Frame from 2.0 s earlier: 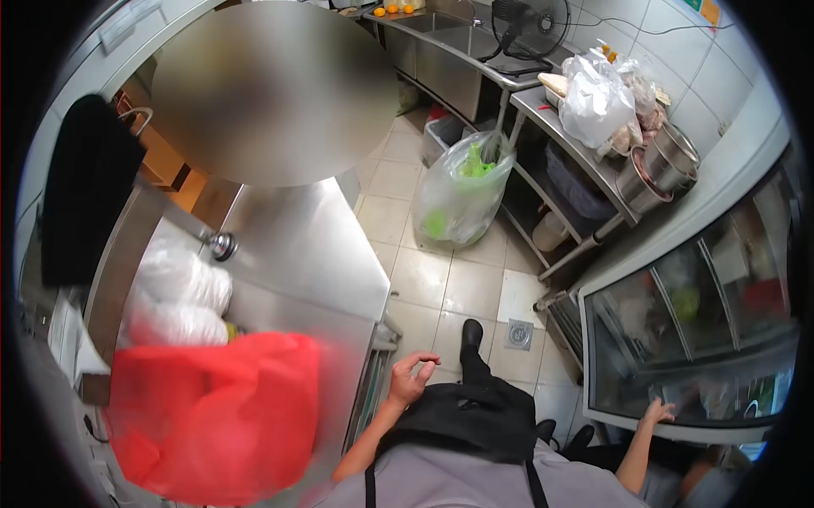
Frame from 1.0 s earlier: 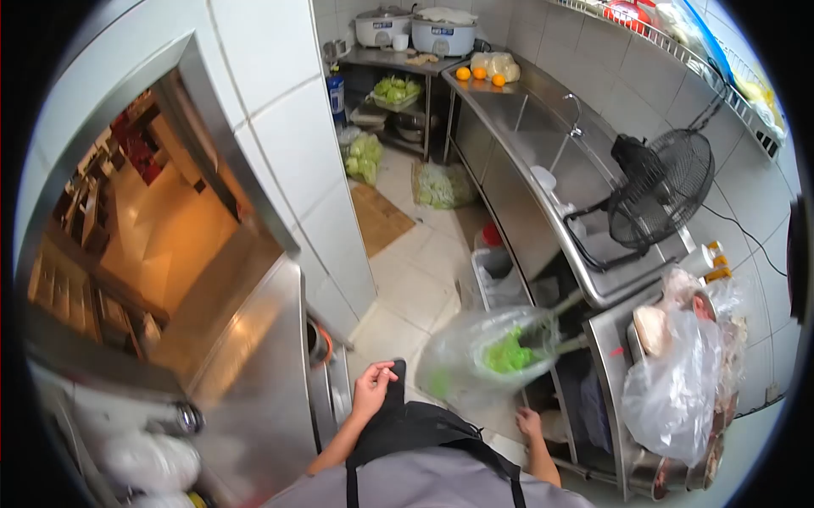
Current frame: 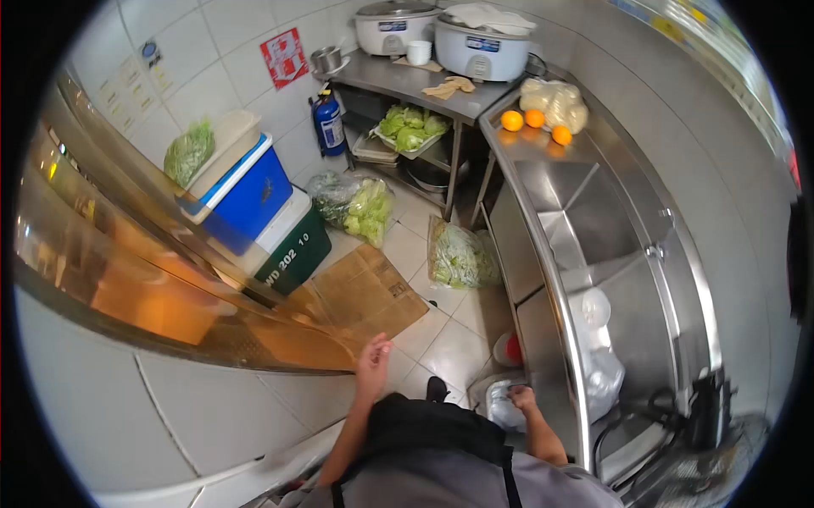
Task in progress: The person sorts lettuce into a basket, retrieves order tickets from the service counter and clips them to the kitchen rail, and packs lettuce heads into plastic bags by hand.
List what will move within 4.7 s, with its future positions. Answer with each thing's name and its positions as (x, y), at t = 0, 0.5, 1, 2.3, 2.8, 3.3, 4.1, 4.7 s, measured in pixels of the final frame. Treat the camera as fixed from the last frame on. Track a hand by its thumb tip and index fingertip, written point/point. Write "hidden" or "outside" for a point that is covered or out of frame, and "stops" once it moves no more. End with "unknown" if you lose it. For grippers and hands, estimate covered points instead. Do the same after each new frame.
white perforated plastic basket: (410, 132) (410, 132) (410, 132) (408, 132) (427, 145) (422, 146) (407, 133) (407, 134)
leafy lettuce head: hidden (407, 140) (407, 140) (406, 141) (428, 158) (432, 153) (406, 140) (411, 143)
pale round lettuce head: hidden hidden hidden (418, 118) (446, 133) (445, 134) (419, 121) (419, 121)
small round lettuce head: hidden hidden hidden (357, 95) (357, 95) (399, 102) (385, 100) (391, 102)
left hand: (385, 350)/(383, 339) (341, 249)/(340, 245) (360, 168)/(357, 164) (376, 130)/(372, 131) (377, 116)/(375, 116) (414, 106)/(413, 103) (375, 134)/(376, 140) (352, 172)/(357, 177)
right hand: (506, 395)/(511, 390) (478, 313)/(485, 310) (418, 173)/(424, 154) (423, 127)/(423, 132) (436, 128)/(433, 135) (438, 125)/(434, 134) (429, 122)/(425, 131) (382, 170)/(383, 182)

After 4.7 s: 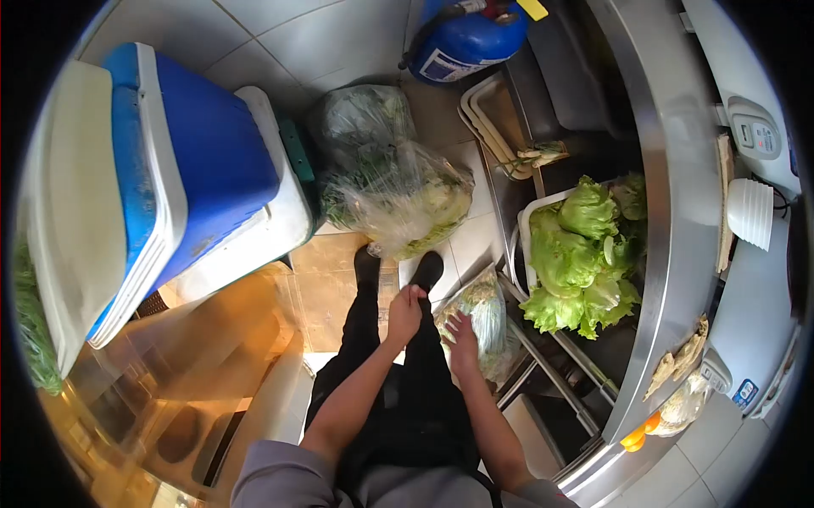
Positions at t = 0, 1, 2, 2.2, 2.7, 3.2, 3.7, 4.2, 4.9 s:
left hand: (416, 285)/(419, 295) (338, 475)/(348, 474) outside/(385, 507) (397, 498)/(397, 495) outside outside outside outside outside
right hand: (471, 317)/(457, 312) (386, 396)/(411, 395) outside outside outside outside (222, 498)/(223, 495) (193, 474)/(194, 472) (193, 493)/(194, 493)

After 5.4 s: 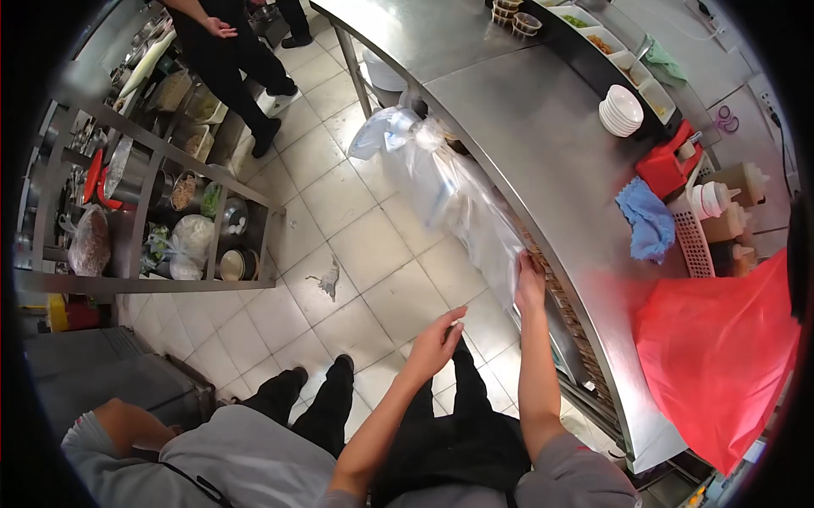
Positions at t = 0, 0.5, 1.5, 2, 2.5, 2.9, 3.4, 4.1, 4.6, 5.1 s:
translucent plastic bag: (490, 241) (487, 254) (457, 249) (455, 401) (574, 503) outside outside (686, 492) (697, 480) (718, 458)
left hand: (460, 329)/(462, 313) (452, 349)/(455, 337) (427, 322)/(432, 313) (479, 435)/(484, 429) (586, 463)/(605, 453) (627, 504)/(623, 502) (669, 503)/(663, 503) (691, 487)/(689, 486) (708, 471)/(706, 471) (722, 455)/(720, 455)
right hand: (523, 251)/(518, 251) (500, 264)/(498, 270) (501, 266)/(510, 263) (478, 374)/(471, 370) (595, 493)/(581, 497) outside outside (692, 488)/(690, 486) (701, 475)/(701, 473) (722, 457)/(720, 456)

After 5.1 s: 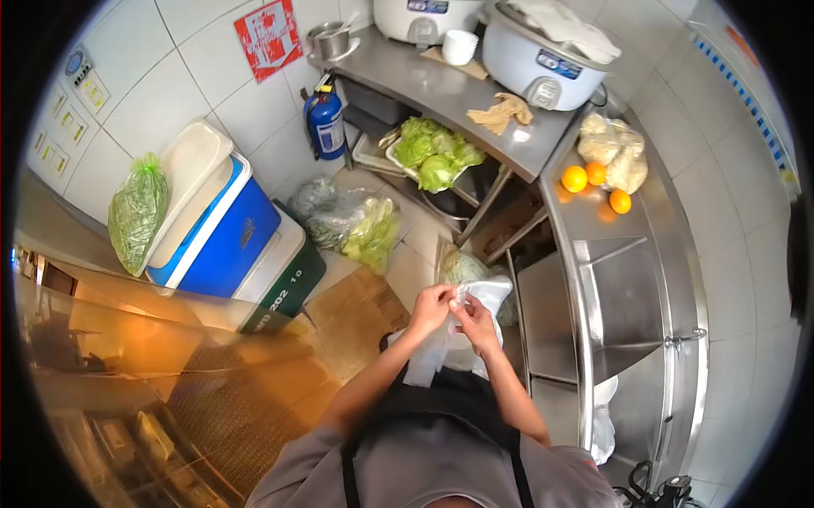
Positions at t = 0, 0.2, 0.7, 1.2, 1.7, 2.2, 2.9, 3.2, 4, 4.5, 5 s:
translucent plastic bag: (458, 333) (419, 297) (401, 214) (391, 206) (390, 204) (387, 202) (377, 200) (370, 201) (385, 180) (386, 176) (386, 170)
left hand: (453, 293)/(456, 291) (422, 252)/(428, 247) (386, 194)/(387, 195) (380, 192)/(380, 196) (370, 204)/(371, 207) (380, 209)/(382, 216) (374, 182)/(374, 188) (341, 204)/(348, 202) (383, 185)/(389, 181) (385, 183)/(392, 175) (398, 179)/(404, 170)
right hand: (457, 303)/(456, 300) (438, 271)/(435, 263) (408, 200)/(412, 205) (410, 204)/(412, 208) (389, 219)/(393, 221) (376, 213)/(378, 216) (391, 204)/(401, 195) (401, 198)/(408, 186) (422, 167)/(443, 151) (435, 172)/(452, 156) (438, 160)/(458, 154)

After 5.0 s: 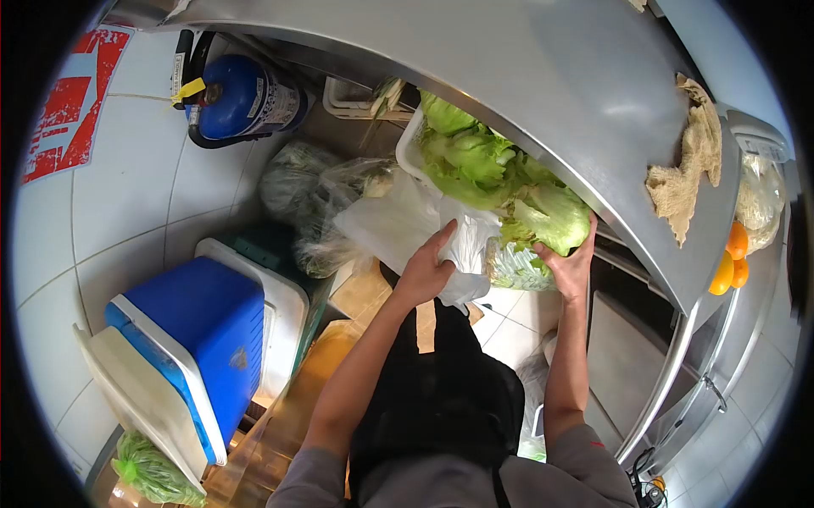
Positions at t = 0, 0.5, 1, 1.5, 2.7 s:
translucent plastic bag: (413, 235) (411, 237) (414, 234) (366, 233) (358, 326)
leafy lettuce head: (551, 220) (573, 249) (581, 315) (400, 276) (375, 313)
pale round lettuce head: (537, 178) (539, 197) (519, 256) (364, 242) (351, 335)
left hand: (446, 264)/(451, 224) (471, 251)/(471, 217) (454, 257)/(468, 210) (420, 329)/(451, 301) (318, 364)/(332, 357)
right hand: (538, 244)/(575, 207) (601, 264)/(580, 230) (571, 297)/(549, 272) (452, 233)/(425, 221) (381, 291)/(385, 287)

